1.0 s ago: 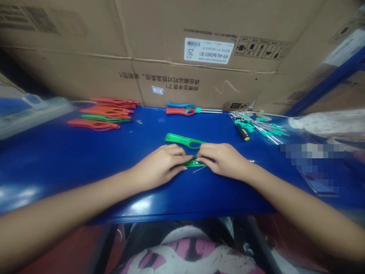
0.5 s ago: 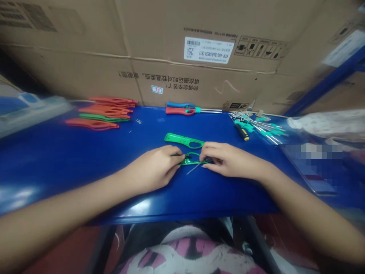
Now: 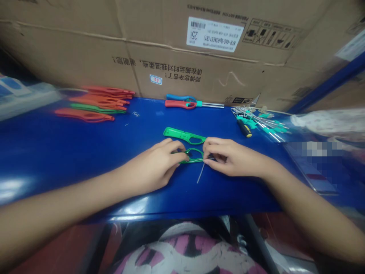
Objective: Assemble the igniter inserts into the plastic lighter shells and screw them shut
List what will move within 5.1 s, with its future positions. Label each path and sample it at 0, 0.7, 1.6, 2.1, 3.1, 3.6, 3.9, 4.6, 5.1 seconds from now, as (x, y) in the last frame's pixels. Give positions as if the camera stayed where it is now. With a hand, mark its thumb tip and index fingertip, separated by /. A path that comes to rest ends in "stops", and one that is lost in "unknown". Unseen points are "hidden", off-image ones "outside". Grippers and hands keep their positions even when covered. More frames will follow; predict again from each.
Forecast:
small teal plastic trigger: hidden hidden hidden hidden (215, 132) (217, 135) (200, 150) (192, 157) (191, 157)
left hand: (180, 162)/(191, 162) (179, 162)/(190, 161) (180, 161)/(189, 161) (178, 161)/(187, 155) (182, 161)/(190, 155) (184, 160)/(189, 152) (183, 161)/(188, 152) (183, 163)/(187, 155) (183, 163)/(186, 156)
right hand: (208, 162)/(207, 163) (206, 158)/(202, 162) (248, 117)/(242, 113) (252, 127)/(250, 127) (213, 135)/(213, 134) (219, 137)/(223, 143) (208, 153)/(209, 155) (201, 160)/(200, 164) (201, 161)/(199, 165)

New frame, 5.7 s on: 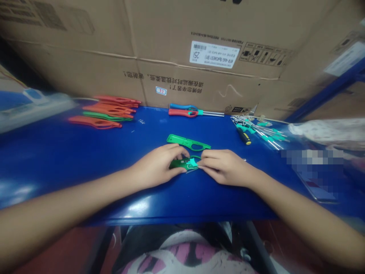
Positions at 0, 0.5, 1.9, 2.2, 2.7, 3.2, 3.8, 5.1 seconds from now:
right hand: (203, 167)/(200, 170) (202, 167)/(200, 169) (203, 170)/(200, 170) (205, 168)/(201, 167) (207, 170)/(203, 170) (205, 164)/(206, 166) (207, 165)/(204, 167) (228, 129)/(222, 125)

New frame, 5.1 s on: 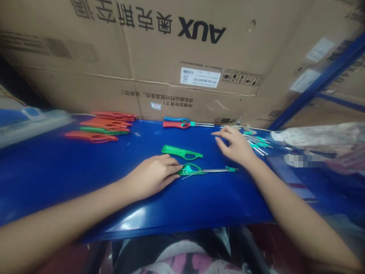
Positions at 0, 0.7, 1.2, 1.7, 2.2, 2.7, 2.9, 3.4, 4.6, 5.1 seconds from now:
clear and silver igniter insert: hidden (239, 125) (173, 161) (180, 165) (180, 160) (178, 168) stops
left hand: (179, 176)/(183, 171) (176, 172)/(183, 165) (186, 168)/(187, 160) (184, 170)/(187, 168) (179, 158)/(179, 169) (184, 172)/(183, 170) (184, 172)/(183, 170) stops
right hand: (217, 139)/(211, 135) (234, 126)/(235, 124) (183, 169)/(179, 162) (187, 171)/(188, 166) (190, 178)/(188, 175) (189, 171)/(192, 171) (187, 170)/(190, 171) (187, 168)/(188, 173) stops

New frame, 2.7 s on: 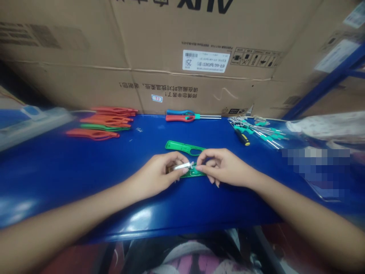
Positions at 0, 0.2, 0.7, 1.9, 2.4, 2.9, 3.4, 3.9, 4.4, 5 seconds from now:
left hand: (189, 170)/(189, 167) (190, 170)/(188, 167) (192, 171)/(190, 167) (193, 170)/(190, 167) (193, 171)/(191, 167) (194, 170)/(192, 167) (192, 168)/(192, 165) (193, 169)/(194, 164) (192, 168)/(193, 164) (184, 175)/(185, 171)
right hand: (195, 168)/(198, 169) (193, 168)/(196, 169) (193, 165)/(194, 170) (193, 166)/(194, 171) (193, 167)/(193, 171) (192, 167)/(194, 171) (193, 162)/(197, 167) (191, 164)/(195, 168) (192, 161)/(195, 166) (200, 164)/(196, 161)

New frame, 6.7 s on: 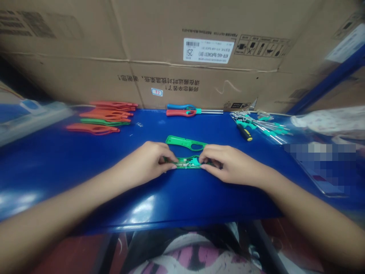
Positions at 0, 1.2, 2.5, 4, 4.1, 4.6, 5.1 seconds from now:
left hand: (175, 166)/(178, 164) (176, 166)/(178, 166) (185, 172)/(192, 170) (184, 167)/(193, 168) stops
right hand: (204, 166)/(201, 166) (204, 166)/(196, 163) (213, 165)/(216, 165) (220, 162)/(218, 166) (220, 160)/(220, 166) (218, 164)/(215, 166) (209, 162)/(213, 165)

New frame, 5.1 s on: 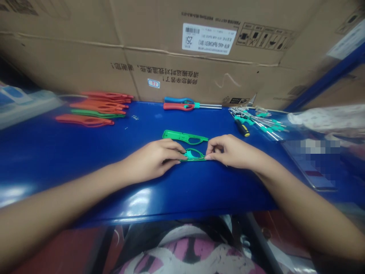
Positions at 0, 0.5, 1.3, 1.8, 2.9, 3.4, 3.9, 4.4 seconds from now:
green lighter shell half with metal nozzle: (185, 156) (184, 155) (184, 155) (181, 156) (191, 157) stops
green lighter shell cover half: (184, 137) (186, 138) (190, 138) (187, 137) (193, 135) (195, 150) (193, 154) (193, 154)
left hand: (180, 160)/(189, 161) (175, 164)/(184, 153) (172, 158)/(174, 159) (174, 159)/(176, 158) (176, 145)/(185, 130) (179, 157)/(187, 148) (178, 160)/(188, 152) (180, 160)/(189, 153)
right hand: (206, 157)/(210, 159) (204, 144)/(206, 147) (202, 147)/(201, 146) (196, 172)/(180, 158) (203, 136)/(206, 137) (207, 145)/(200, 142) (202, 160)/(198, 150) (202, 161)/(199, 151)

